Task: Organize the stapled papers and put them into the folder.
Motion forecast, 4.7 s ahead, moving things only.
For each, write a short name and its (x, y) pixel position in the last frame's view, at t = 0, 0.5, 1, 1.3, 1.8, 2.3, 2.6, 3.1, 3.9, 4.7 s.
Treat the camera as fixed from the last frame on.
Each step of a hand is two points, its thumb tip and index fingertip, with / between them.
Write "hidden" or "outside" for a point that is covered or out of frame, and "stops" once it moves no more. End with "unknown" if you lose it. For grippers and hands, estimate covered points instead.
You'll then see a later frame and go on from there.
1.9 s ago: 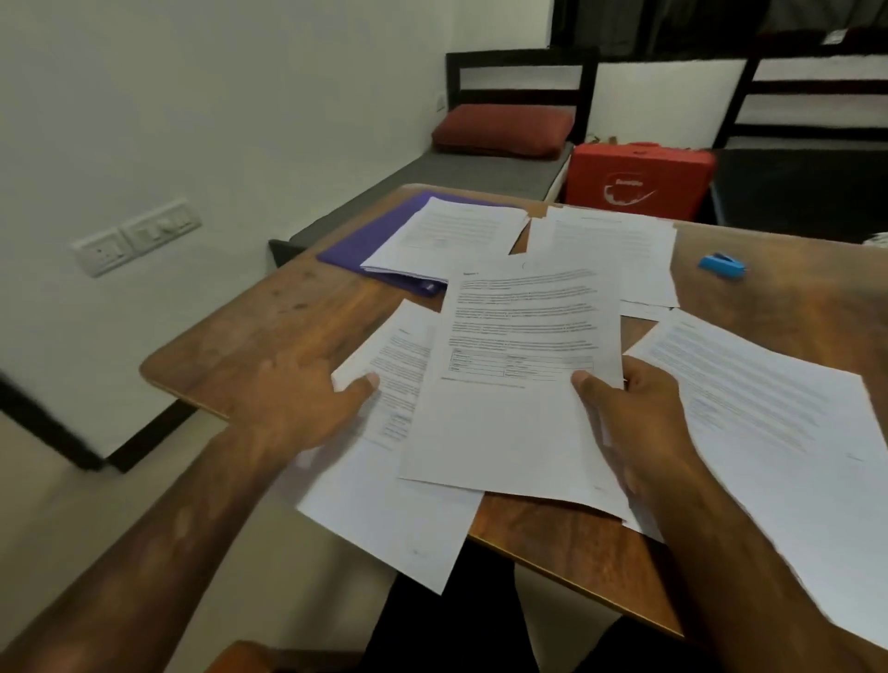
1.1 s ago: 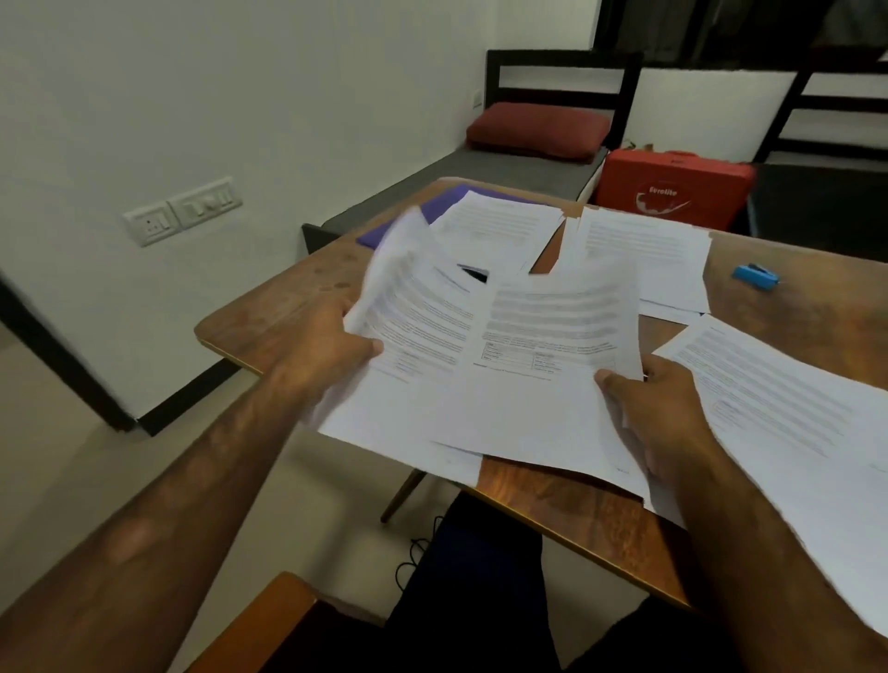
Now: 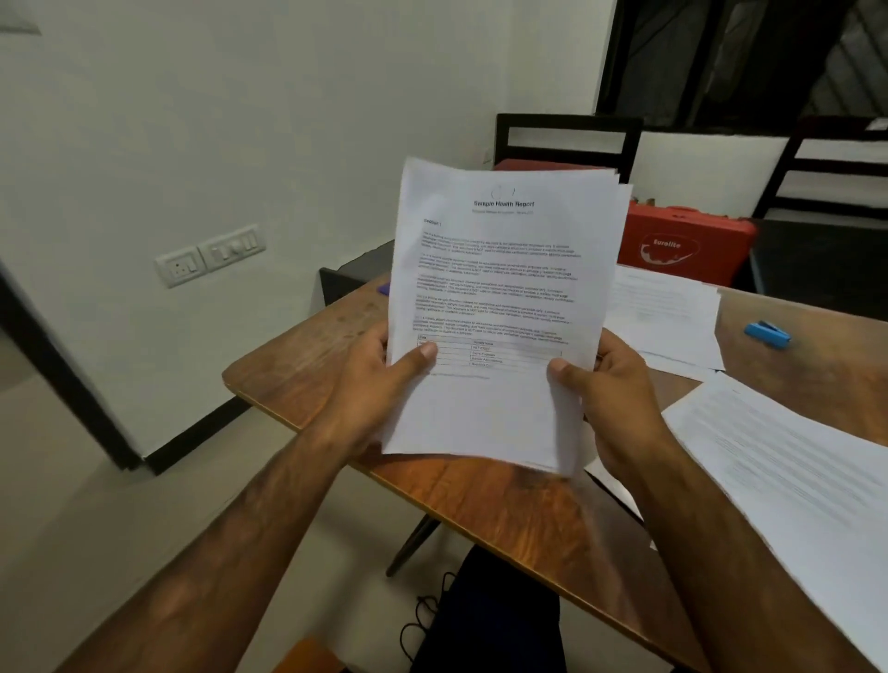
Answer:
printed health report stack: (497, 316) (502, 314) (485, 353) (468, 401) (482, 404) stops
printed white sheet: (791, 493) (791, 493) (791, 493) (791, 493) (791, 493) (791, 493) (791, 493) (818, 485) (835, 458) (752, 368)
left hand: (434, 349)/(426, 325) (432, 346)/(431, 328) (424, 377)/(421, 362) (413, 411)/(413, 404) (502, 401)/(484, 389) (680, 423)/(669, 420) (738, 423)/(715, 386) (735, 436)/(729, 403) (696, 399)/(703, 396) (599, 327)/(605, 336)
right hand: (557, 357)/(558, 327) (559, 361)/(555, 345) (536, 389)/(539, 366) (513, 414)/(519, 408) (542, 419)/(570, 443) (716, 439)/(726, 457) (806, 457)/(810, 478) (798, 462)/(814, 481) outside (777, 398)/(777, 376)

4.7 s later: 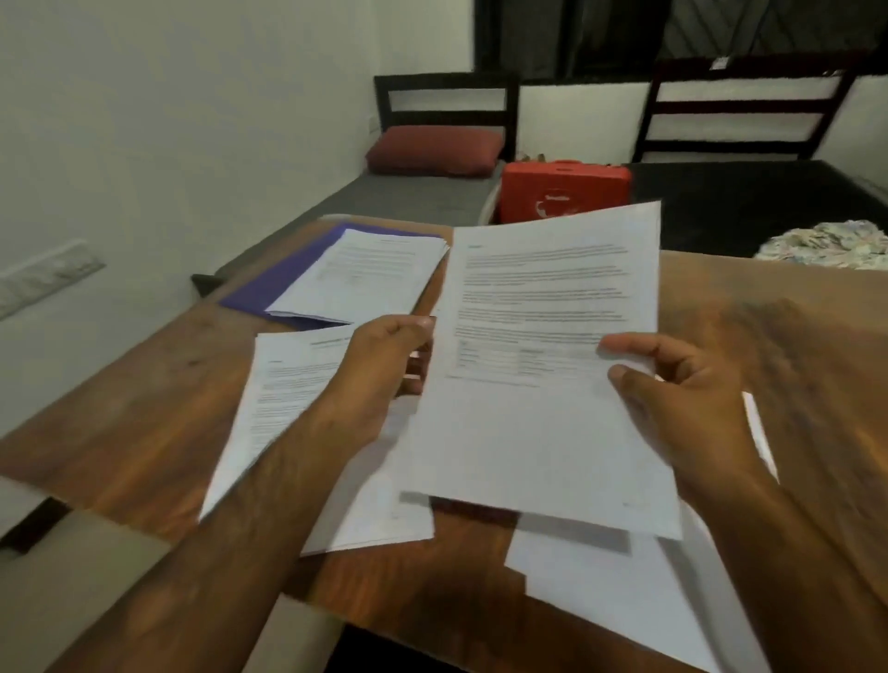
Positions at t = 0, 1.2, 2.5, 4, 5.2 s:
printed health report stack: (298, 423) (213, 407) (314, 460) (321, 449) (321, 449)
printed white sheet: (544, 368) (381, 452) hidden hidden hidden
printed white sheet: (638, 569) (638, 569) (638, 569) (694, 460) (697, 464)
left hand: (430, 322)/(440, 331) (186, 466)/(156, 422) (227, 452)/(183, 460) (582, 419)/(575, 362) (564, 407)/(554, 370)
right hand: (613, 369)/(609, 347) (465, 413)/(445, 392) (407, 395)/(404, 377) (710, 433)/(726, 399) (711, 414)/(747, 391)

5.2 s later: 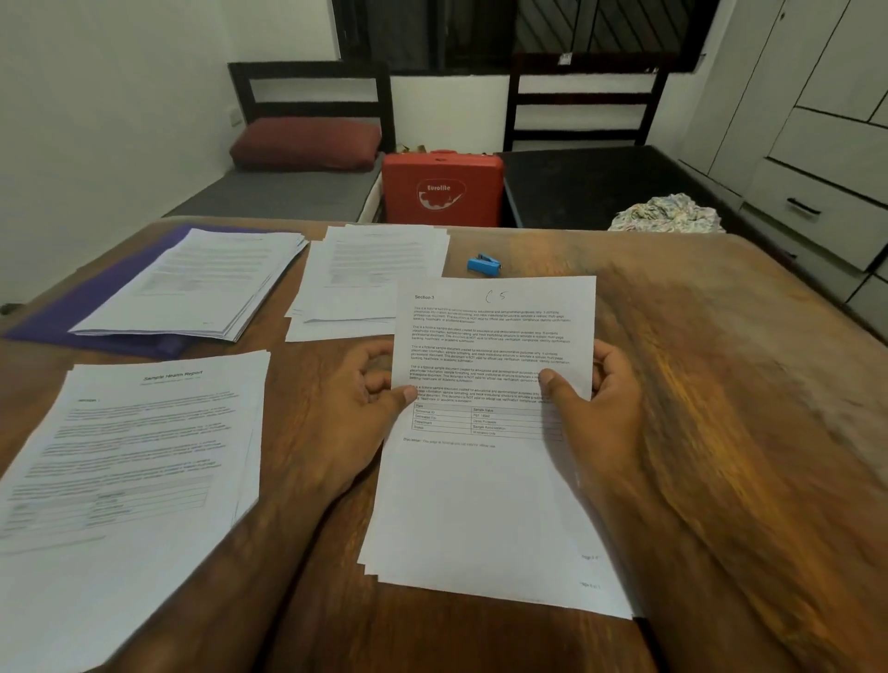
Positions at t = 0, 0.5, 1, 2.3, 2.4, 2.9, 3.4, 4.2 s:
printed health report stack: (132, 479) (132, 479) (39, 483) (62, 436) (137, 466) (148, 493) (145, 483) (145, 483)
printed white sheet: (488, 423) (417, 404) (207, 503) (232, 464) (264, 462) hidden hidden hidden
left hand: (414, 390)/(402, 355) (216, 373)/(202, 358) (65, 520)/(10, 524) outside outside (4, 511)/(19, 508) (189, 453)/(183, 441) (445, 387)/(435, 372)
right hand: (543, 373)/(569, 347) (466, 369)/(476, 348) (276, 436)/(278, 417) (262, 403)/(261, 384) (231, 405)/(235, 389) (241, 403)/(220, 424) (302, 400)/(286, 400) (537, 403)/(521, 401)

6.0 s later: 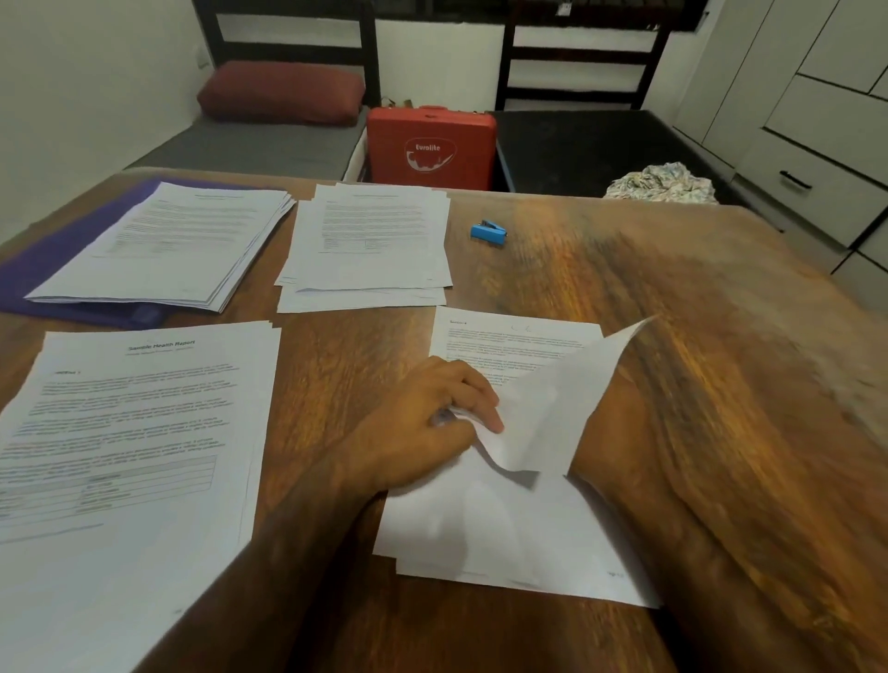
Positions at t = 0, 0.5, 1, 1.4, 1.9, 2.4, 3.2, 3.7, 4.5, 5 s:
printed health report stack: (125, 472) (125, 472) (125, 472) (125, 472) (125, 472) (125, 472) (125, 472) (119, 473) (11, 400) (141, 444)
printed white sheet: (541, 437) (533, 437) (527, 436) (527, 437) (516, 413) (525, 418) stops
printed white sheet: (486, 358) (485, 368) (471, 360) (468, 359) (406, 384) (260, 370) (276, 460) (360, 445) (322, 462) (217, 524)
left hand: (465, 427)/(500, 429) (476, 375)/(440, 320) (473, 355)/(441, 285) (464, 347)/(464, 331) (404, 313)/(402, 306) (148, 311)/(144, 298) (116, 403)/(115, 377) (126, 668)/(160, 492) outside (115, 548)/(145, 465)

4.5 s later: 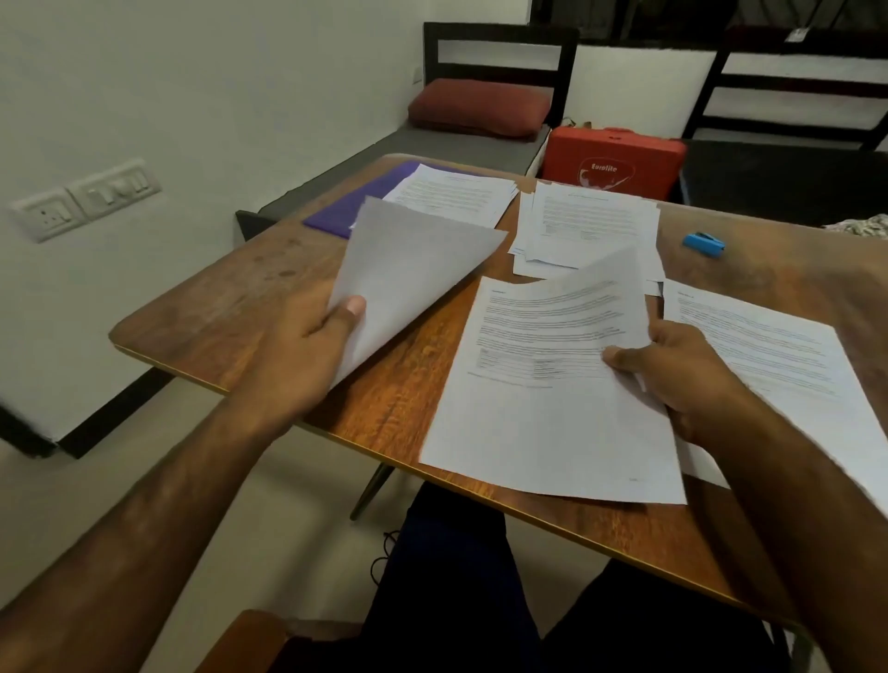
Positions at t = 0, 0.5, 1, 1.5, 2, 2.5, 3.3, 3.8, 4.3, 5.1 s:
printed health report stack: (395, 278) (442, 334) (451, 348) (451, 348) (451, 348) (452, 357) (442, 329) (413, 267) (500, 322) (554, 265)
printed white sheet: (777, 389) (777, 389) (777, 389) (787, 402) (740, 337) (636, 394) (622, 392) (573, 329) (628, 278) hidden
printed white sheet: (555, 389) (470, 409) hidden hidden hidden hidden hidden hidden hidden hidden
left hand: (360, 292)/(365, 293) (445, 387)/(462, 342) (560, 410)/(520, 363) (740, 384)/(682, 341) (637, 343)/(636, 321) (432, 329)/(381, 331) (416, 311)/(407, 286) (391, 243)/(388, 224) (458, 304)/(455, 288) (494, 269)/(469, 243)
right hand: (601, 349)/(603, 332) (503, 328)/(487, 318) (629, 348)/(625, 335) (814, 408)/(848, 397) (787, 353)/(805, 345) (688, 367)/(686, 349) (677, 366)/(677, 350) (626, 319)/(630, 303) (590, 310)/(589, 302) (619, 270)/(616, 230)

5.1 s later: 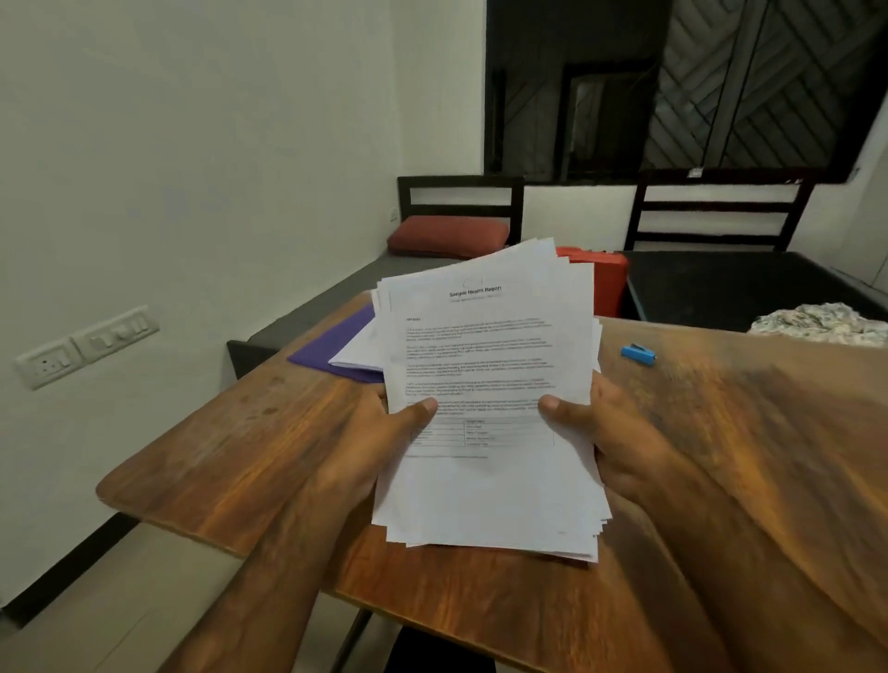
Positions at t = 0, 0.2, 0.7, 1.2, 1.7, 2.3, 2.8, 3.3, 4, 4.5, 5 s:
printed health report stack: (488, 402) (514, 364) (561, 380) (579, 360) (579, 362) (582, 360) (582, 402) (577, 441) (596, 567) (611, 567) (640, 548)
left hand: (443, 407)/(423, 384) (471, 365)/(458, 337) (482, 373)/(486, 358) (518, 359)/(508, 339) (512, 407)/(510, 386) (504, 425)/(511, 394) (513, 415)/(518, 413) (519, 342)/(512, 333) (558, 417)/(561, 403) (574, 417)/(571, 408) (586, 421)/(575, 397)
right hand: (542, 403)/(536, 369) (572, 367)/(570, 339) (614, 392)/(616, 368) (613, 393)/(613, 368) (608, 428)/(608, 401) (605, 449)/(607, 418) (622, 494)/(615, 455) (636, 526)/(624, 483) (581, 400)/(575, 382) (590, 414)/(579, 413) (619, 363)/(613, 360)

